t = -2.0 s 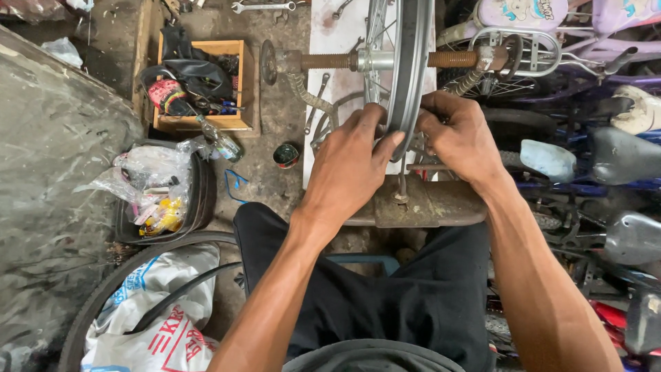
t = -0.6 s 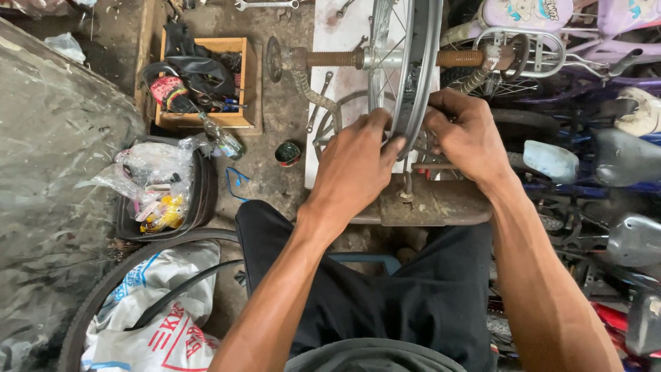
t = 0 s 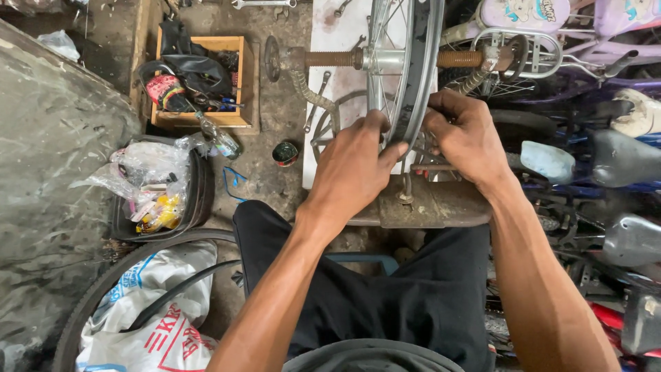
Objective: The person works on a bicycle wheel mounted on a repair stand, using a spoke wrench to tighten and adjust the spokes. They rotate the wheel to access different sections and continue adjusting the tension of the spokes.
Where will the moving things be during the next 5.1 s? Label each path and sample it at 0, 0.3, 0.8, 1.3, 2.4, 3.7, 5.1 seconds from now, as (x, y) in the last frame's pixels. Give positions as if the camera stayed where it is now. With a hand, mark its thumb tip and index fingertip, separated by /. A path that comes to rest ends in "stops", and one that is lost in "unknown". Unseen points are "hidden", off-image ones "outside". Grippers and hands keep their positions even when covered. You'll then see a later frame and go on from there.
left hand: (404, 146)/(386, 135) (397, 136)/(385, 132) (406, 132)/(388, 122) (403, 149)/(385, 136) (389, 146)/(389, 138) (380, 162)/(383, 151) (401, 139)/(387, 132)

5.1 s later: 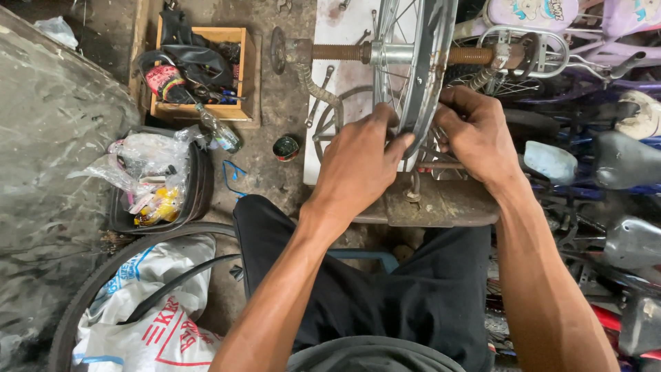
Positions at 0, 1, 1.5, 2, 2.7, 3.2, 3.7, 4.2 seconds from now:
left hand: (408, 136)/(393, 129) (405, 132)/(396, 125) (412, 136)/(394, 129) (394, 145)/(393, 130) (397, 146)/(393, 133) (411, 137)/(394, 121) (402, 152)/(391, 145) (403, 138)/(395, 127)

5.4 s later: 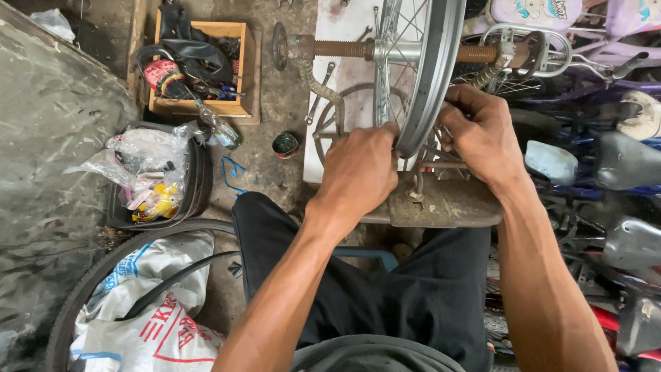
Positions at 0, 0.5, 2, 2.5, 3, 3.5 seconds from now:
left hand: (382, 159)/(390, 139) (401, 142)/(398, 126) (402, 142)/(398, 129) (411, 128)/(401, 120) (408, 139)/(395, 126) (411, 138)/(400, 125)

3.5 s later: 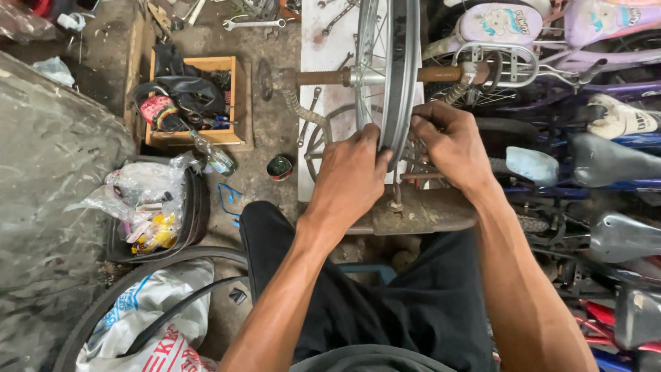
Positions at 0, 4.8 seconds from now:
silver spoked bicycle wheel: (388, 75) (392, 31)
left hand: (387, 154)/(377, 143) (236, 227)/(235, 225)
right hand: (415, 120)/(407, 121) (418, 82)/(412, 71)

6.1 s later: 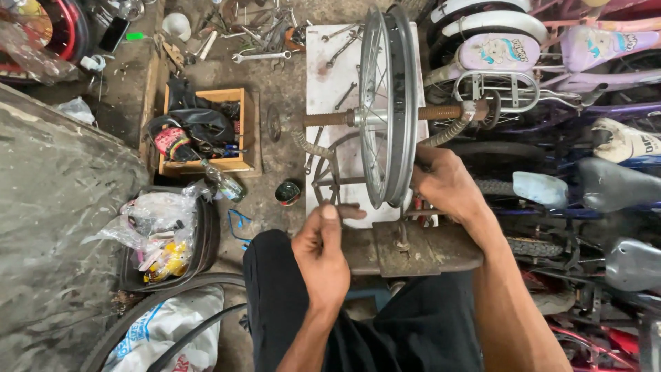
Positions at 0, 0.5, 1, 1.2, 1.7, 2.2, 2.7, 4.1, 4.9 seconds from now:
silver spoked bicycle wheel: (388, 112) (383, 115) (395, 113) (391, 113) (392, 114) (391, 116) (389, 119) (397, 123) (397, 123)
left hand: (337, 212)/(357, 216) (313, 206)/(339, 214) (333, 197)/(348, 205) (358, 177)/(360, 169) (393, 153)/(382, 143) (384, 157)/(382, 152) (380, 175)/(383, 161) (335, 144)/(339, 133) (344, 108)/(333, 117)
right hand: (408, 168)/(400, 156) (411, 165)/(401, 155) (413, 164)/(407, 157) (414, 161)/(407, 154) (411, 160)/(406, 157) (413, 155)/(407, 154) (463, 214)/(456, 208) (449, 203)/(444, 199) (455, 195)/(451, 194)

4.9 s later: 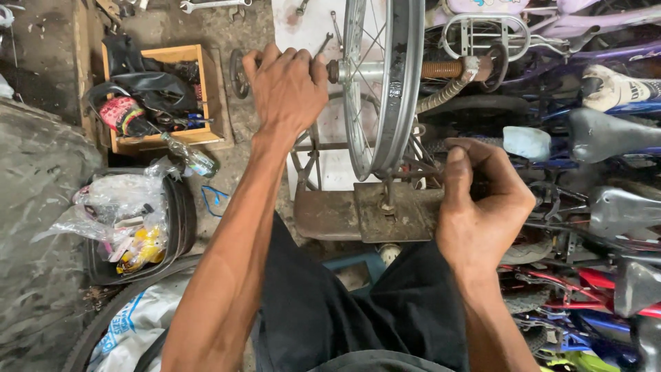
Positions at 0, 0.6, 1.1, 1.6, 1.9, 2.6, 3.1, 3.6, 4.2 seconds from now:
left hand: (318, 58)/(307, 71) (326, 79)/(330, 61) (382, 136)/(373, 113) (369, 166)/(359, 155) (380, 140)/(371, 119) (383, 155)/(369, 139) (379, 150)/(367, 140) (376, 166)/(365, 157) (375, 176)/(360, 166)

